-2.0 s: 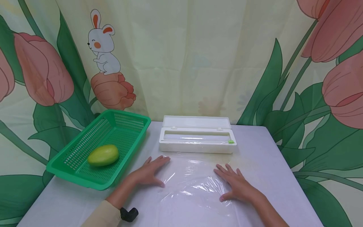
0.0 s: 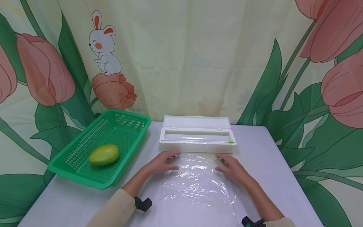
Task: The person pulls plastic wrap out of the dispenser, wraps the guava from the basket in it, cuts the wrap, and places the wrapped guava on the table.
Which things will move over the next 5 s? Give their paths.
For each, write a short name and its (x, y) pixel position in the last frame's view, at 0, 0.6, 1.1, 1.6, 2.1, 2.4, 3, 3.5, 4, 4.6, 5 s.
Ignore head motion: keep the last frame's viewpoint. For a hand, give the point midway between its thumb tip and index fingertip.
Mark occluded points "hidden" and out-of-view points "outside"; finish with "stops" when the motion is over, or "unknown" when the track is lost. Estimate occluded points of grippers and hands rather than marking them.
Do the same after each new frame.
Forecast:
left hand: (181, 162) (178, 162) (175, 163) (173, 174) (171, 174) (174, 166) (178, 180) (174, 184) (179, 177) (177, 181) (176, 184)
right hand: (218, 163) (219, 162) (220, 165) (219, 184) (222, 184) (220, 181) (217, 183) unknown

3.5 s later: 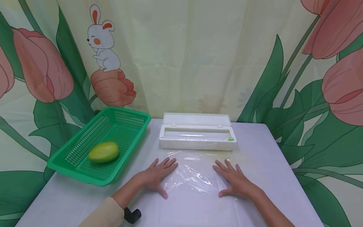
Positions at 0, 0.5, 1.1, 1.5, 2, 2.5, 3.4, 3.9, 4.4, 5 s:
left hand: (174, 181) (179, 175) (177, 179) (176, 181) (175, 182) (182, 170) unknown

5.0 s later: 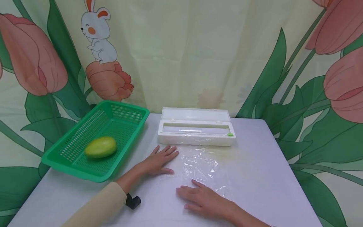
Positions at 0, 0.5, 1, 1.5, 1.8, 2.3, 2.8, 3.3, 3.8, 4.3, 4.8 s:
left hand: (178, 163) (177, 167) (175, 170) (173, 170) (170, 170) (175, 161) (182, 156) (178, 152) (173, 150) (169, 149) (167, 146)
right hand: (182, 202) (187, 188) (201, 172) (216, 175) (219, 179) (220, 167) (210, 150) (215, 148) (222, 147) (231, 146) (235, 146)

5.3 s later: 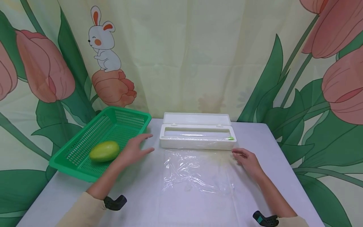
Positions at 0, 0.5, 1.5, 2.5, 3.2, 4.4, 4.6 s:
green guava: (104, 151) (104, 151) (105, 152) (106, 151) (110, 146) (148, 145) (156, 146)
left hand: (154, 142) (138, 141) (116, 143) (110, 151) (113, 144) (153, 144) (161, 146)
right hand: (235, 152) (240, 142) (233, 136) stops

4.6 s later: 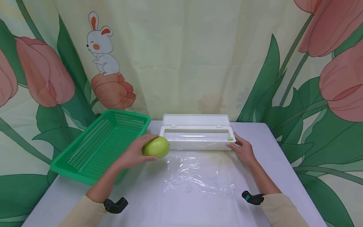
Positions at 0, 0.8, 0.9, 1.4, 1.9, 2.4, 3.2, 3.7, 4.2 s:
green guava: (155, 148) (187, 153) (189, 154) (196, 155) stops
left hand: (160, 148) (192, 154) (194, 155) (201, 156) (200, 155) (200, 155) (182, 173) (172, 187) (172, 175)
right hand: (234, 138) (233, 138) (233, 138) (233, 138) (234, 139) (238, 147) (227, 178) (226, 191) (229, 178)

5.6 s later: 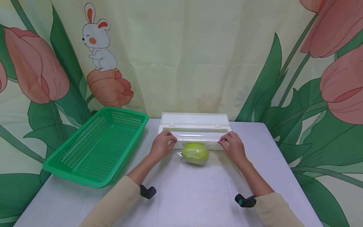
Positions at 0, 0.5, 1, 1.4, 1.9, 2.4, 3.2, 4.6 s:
clear plastic wrap sheet: (196, 152) (196, 153) (196, 153) (196, 154) (195, 157) (195, 161) (196, 152) (196, 143)
green guava: (195, 153) (195, 153) (195, 153) (195, 154) (195, 157) (195, 161) (196, 153) (196, 143)
left hand: (177, 143) (177, 144) (185, 151) (191, 156) (191, 159) (192, 162) (192, 152) (191, 144)
right hand: (222, 142) (219, 145) (209, 154) (203, 156) (201, 159) (201, 164) (202, 153) (202, 142)

